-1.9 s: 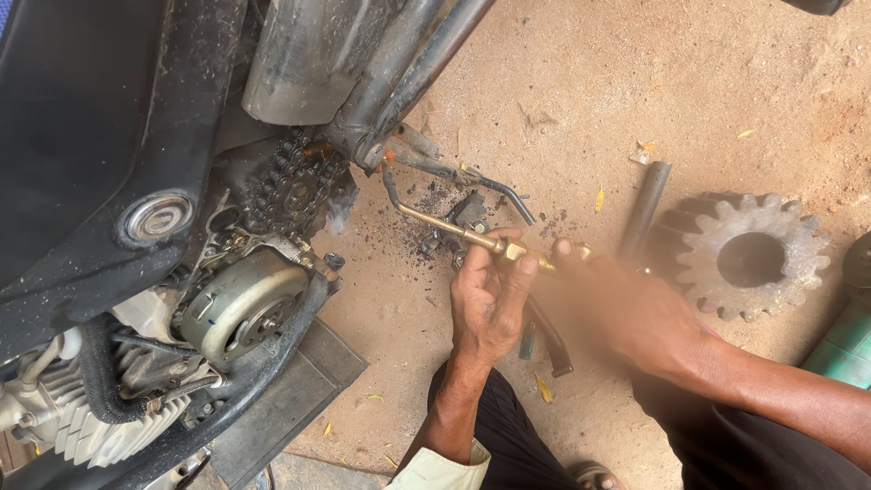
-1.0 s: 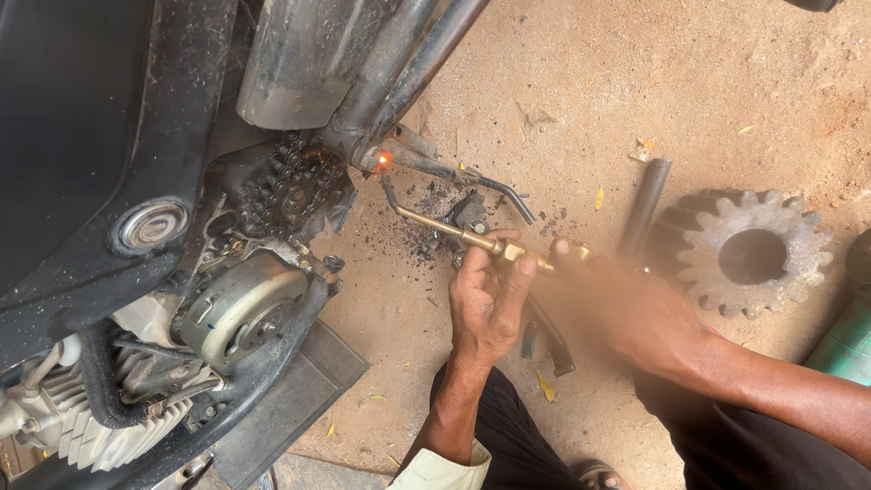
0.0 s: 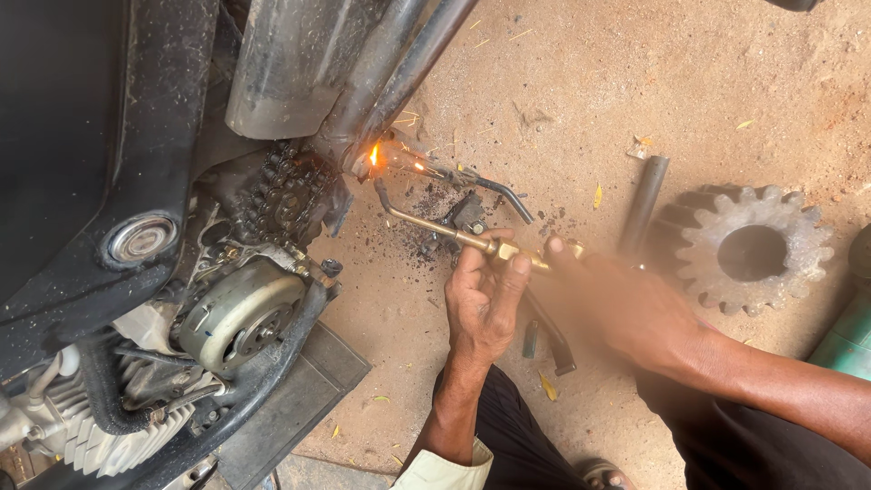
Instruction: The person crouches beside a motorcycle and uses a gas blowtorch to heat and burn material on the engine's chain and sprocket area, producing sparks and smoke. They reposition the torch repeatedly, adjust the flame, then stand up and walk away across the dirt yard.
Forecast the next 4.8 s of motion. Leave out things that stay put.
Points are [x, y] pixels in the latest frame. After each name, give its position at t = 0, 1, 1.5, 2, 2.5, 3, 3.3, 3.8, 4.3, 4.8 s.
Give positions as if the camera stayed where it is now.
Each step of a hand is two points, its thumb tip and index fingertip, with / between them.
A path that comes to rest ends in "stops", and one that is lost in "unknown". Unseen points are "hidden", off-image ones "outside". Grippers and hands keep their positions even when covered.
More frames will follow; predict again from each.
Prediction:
brass gas blowtorch with hoses: [521, 256] [522, 256] [522, 255] [562, 240] [546, 249] [545, 246] stops
left hand: [522, 259]/[513, 235] [523, 260]/[513, 235] [525, 258]/[514, 235] [554, 250]/[530, 203] [540, 255]/[517, 209] stops
right hand: [570, 293]/[555, 246] [573, 300]/[554, 240] [575, 303]/[553, 236] [638, 317]/[584, 215] [590, 297]/[569, 227] [603, 306]/[566, 223] [606, 309]/[562, 223] [594, 304]/[560, 223] [590, 303]/[558, 222] [585, 300]/[563, 224]

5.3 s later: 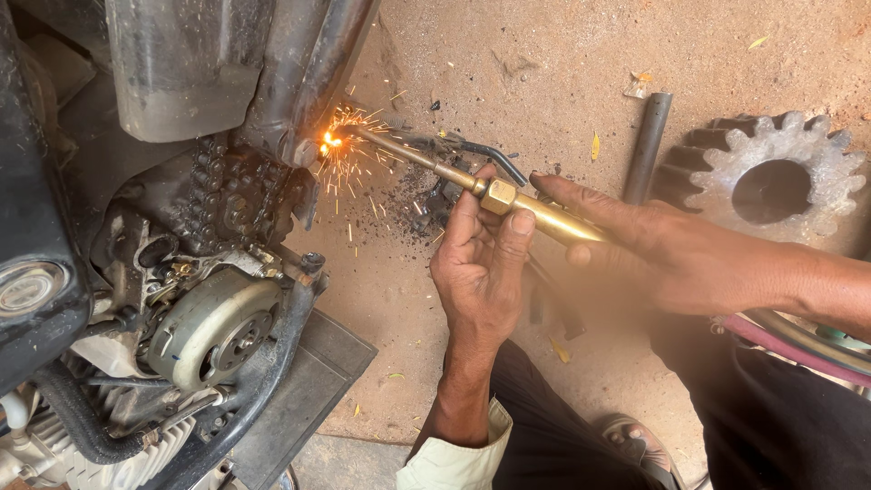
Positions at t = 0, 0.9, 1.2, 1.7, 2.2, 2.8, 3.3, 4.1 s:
right hand: [594, 272]/[548, 178] [581, 267]/[551, 179] [581, 269]/[549, 179] [579, 271]/[549, 177] [587, 265]/[553, 178] [623, 278]/[544, 175] [572, 259]/[543, 175] [582, 267]/[546, 177]

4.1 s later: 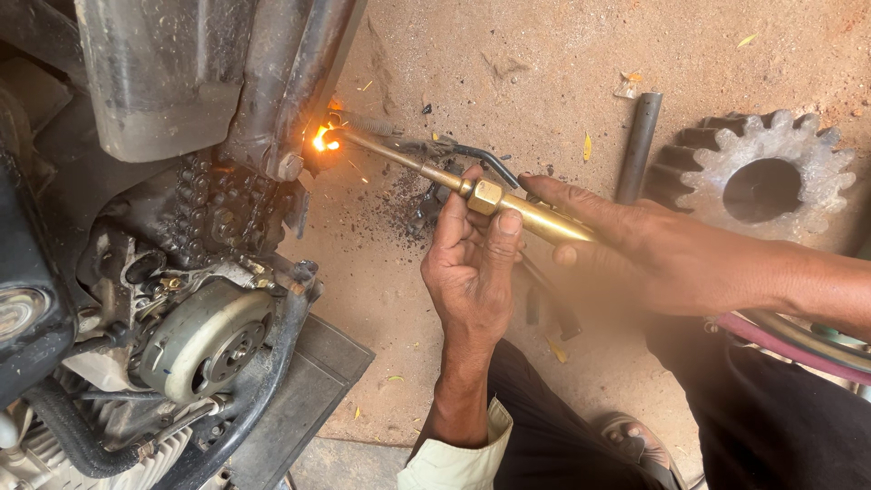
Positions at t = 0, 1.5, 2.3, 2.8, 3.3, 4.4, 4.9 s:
brass gas blowtorch with hoses: [516, 208] [732, 201] hidden hidden outside outside outside
left hand: [509, 218]/[479, 170] [741, 228]/[701, 210] [461, 395]/[445, 380] outside outside unknown
right hand: [573, 270]/[536, 181] [769, 248]/[778, 217] unknown

